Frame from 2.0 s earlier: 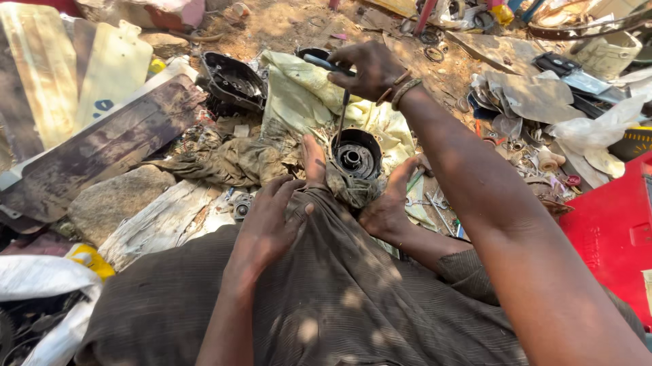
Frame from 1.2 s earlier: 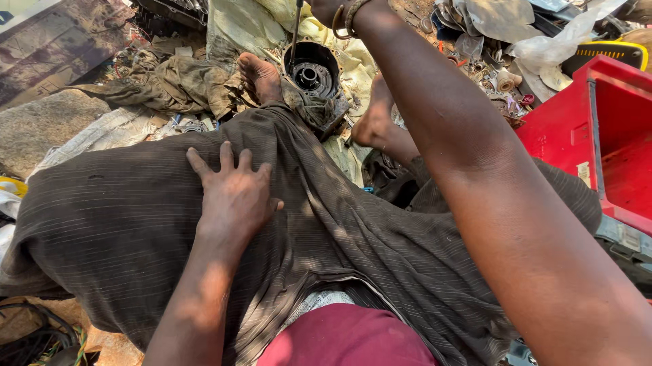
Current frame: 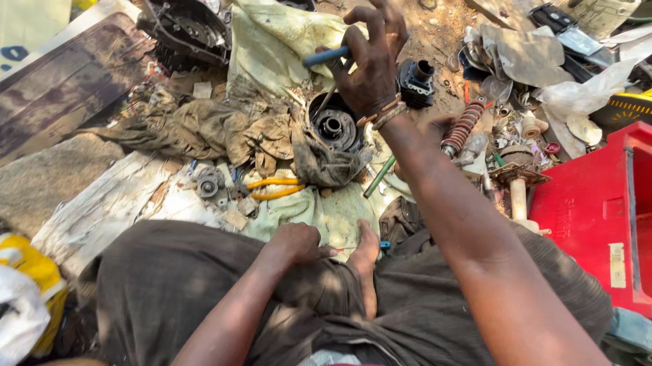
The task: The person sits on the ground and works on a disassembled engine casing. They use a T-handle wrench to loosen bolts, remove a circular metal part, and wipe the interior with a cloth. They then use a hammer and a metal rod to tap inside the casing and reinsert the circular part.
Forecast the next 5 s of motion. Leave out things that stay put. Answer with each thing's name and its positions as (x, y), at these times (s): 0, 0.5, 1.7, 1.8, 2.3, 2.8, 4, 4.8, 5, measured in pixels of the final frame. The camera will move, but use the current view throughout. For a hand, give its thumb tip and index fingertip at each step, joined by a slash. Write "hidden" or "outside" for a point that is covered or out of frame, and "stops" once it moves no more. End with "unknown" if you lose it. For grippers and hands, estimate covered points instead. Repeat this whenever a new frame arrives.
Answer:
blue T-handle wrench: (334, 86) (350, 42) (346, 56) (348, 51) (355, 69) (339, 44) (333, 42) (271, 145) (255, 157)
round metal engine casing: (334, 124) (331, 91) (331, 116) (331, 116) (329, 115) (325, 110) stops
dirty brown rag: (219, 132) (227, 88) (229, 96) (231, 96) (229, 98) (225, 94) (225, 95) (225, 93) (218, 92)
left hand: (336, 250)/(309, 243) (326, 145)/(316, 151) (324, 140)/(305, 140) (324, 141)/(305, 140) (324, 143)/(304, 143) (322, 142)/(301, 143) (324, 140)/(305, 142) (312, 136)/(309, 138) (307, 136)/(306, 134)
right hand: (326, 51)/(348, 49) (391, 5)/outside (368, 37)/(359, 16) (357, 32)/(354, 5) (359, 37)/(349, 17) (367, 20)/(362, 1) (349, 26)/outside (273, 162)/(264, 153) (268, 152)/(257, 145)

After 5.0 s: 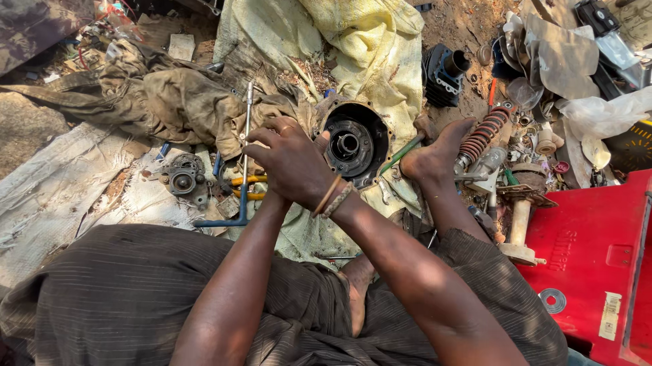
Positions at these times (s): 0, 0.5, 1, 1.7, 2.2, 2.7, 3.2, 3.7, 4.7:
blue T-handle wrench: (246, 173) (244, 177) (445, 98) (465, 121) (461, 122) (446, 120) (441, 103) (435, 108) (442, 118)
dirty brown rag: (206, 108) (199, 113) (220, 114) (224, 113) (221, 116) (219, 116) (217, 115) (216, 113) (212, 120)
left hand: (314, 149)/(310, 137) (338, 142)/(309, 147) (333, 140)/(306, 148) stops
right hand: (263, 168)/(249, 157) (253, 185)/(249, 179) (411, 103)/(423, 95) (447, 117)/(460, 117) (439, 115)/(457, 114) (527, 70)/(496, 79) (492, 82)/(501, 40) (477, 77)/(465, 52) (457, 85)/(452, 49)

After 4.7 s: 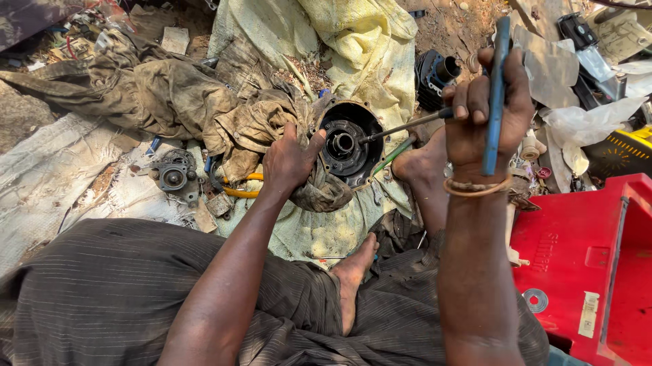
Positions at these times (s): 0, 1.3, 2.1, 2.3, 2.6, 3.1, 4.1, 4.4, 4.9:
blue T-handle wrench: (438, 115) (452, 111) (413, 139) (398, 136) (403, 134) (406, 132) (406, 132) (399, 135) (404, 128)
right hand: (453, 84)/(451, 49) (472, 100)/(479, 91) (447, 129)/(449, 118) (451, 123)/(442, 103) (425, 120)/(436, 108) (413, 132)/(426, 112) (406, 133)/(423, 114) (407, 129)/(423, 113) (400, 135)/(420, 103)

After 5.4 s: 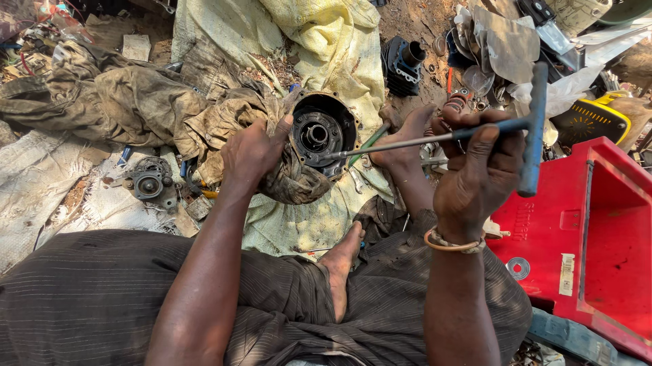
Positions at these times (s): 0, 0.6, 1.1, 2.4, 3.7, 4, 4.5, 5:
blue T-handle wrench: (448, 136) (336, 227) (323, 216) stops
small metal bolts: hidden hidden hidden (266, 103) (264, 116) hidden hidden hidden
left hand: (288, 125)/(263, 141) (315, 150)/(308, 152) (315, 133)/(307, 135) (280, 109)/(272, 110) (246, 75)/(266, 103) (245, 74)/(268, 105) (250, 78)/(273, 110) (251, 78)/(275, 112)
right hand: (490, 133)/(485, 120) (364, 212)/(355, 214) (367, 149)/(367, 143) (347, 128)/(350, 121) (304, 120)/(311, 117) stops

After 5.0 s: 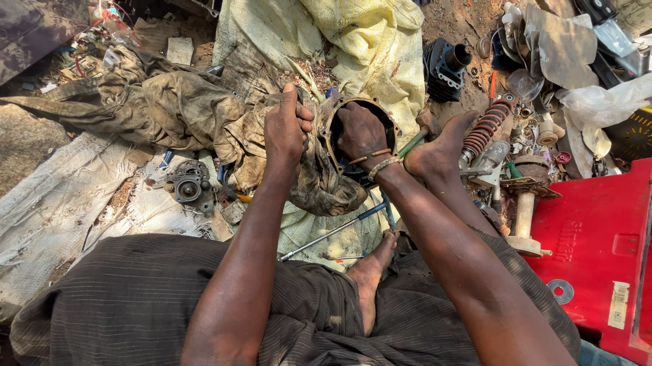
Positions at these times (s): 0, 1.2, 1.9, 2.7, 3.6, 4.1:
dirty brown rag: (202, 112) (202, 112) (202, 112) (202, 112) (222, 118) (168, 68)
left hand: (287, 85)/(307, 118) (288, 82)/(310, 118) (296, 90)/(315, 118) (142, 231)/(73, 222) (336, 209)/(322, 196) (155, 76)/(155, 77)
right hand: (338, 125)/(343, 120) (339, 128)/(339, 115) (364, 126)/(366, 115) (414, 207)/(408, 204) (338, 195)/(315, 190) (375, 181)/(353, 183)

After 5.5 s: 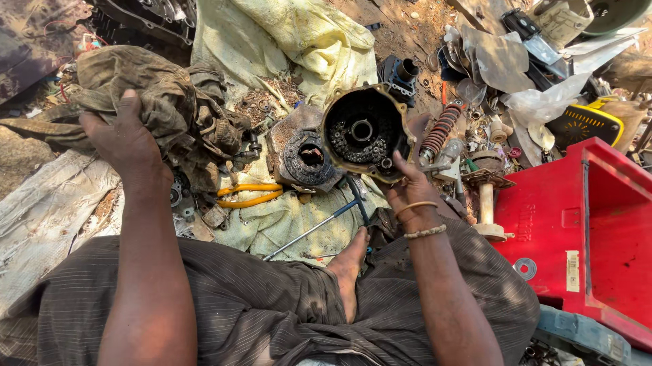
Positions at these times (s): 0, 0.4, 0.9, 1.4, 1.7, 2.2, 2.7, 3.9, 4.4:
round metal engine casing: (367, 132) (353, 162) (384, 111) (347, 91) (347, 91) (347, 91) (347, 91) (347, 91) (364, 86)
dirty brown rag: (153, 102) (173, 112) (165, 120) (161, 130) (166, 126) (185, 102) (191, 104) (148, 127) (138, 132)
dark circular metal plate: (307, 159) (307, 159) (307, 159) (307, 158) (311, 149) (242, 114) outside hidden hidden
left hand: (130, 96)/(104, 88) (180, 126)/(120, 117) (176, 122)/(127, 95) (176, 120)/(137, 97) (189, 116)/(145, 99) (203, 114)/(140, 99) (223, 126)/(212, 121) (68, 110)/(85, 98) (48, 105)/(76, 77)
right hand: (394, 152)/(393, 144) (391, 185)/(379, 178) (407, 123)/(399, 122) (304, 186)/(318, 162) (308, 185)/(313, 165) (249, 151)/(247, 126) (176, 261)/(160, 218) (412, 108)/(404, 98) (380, 114)/(386, 66)

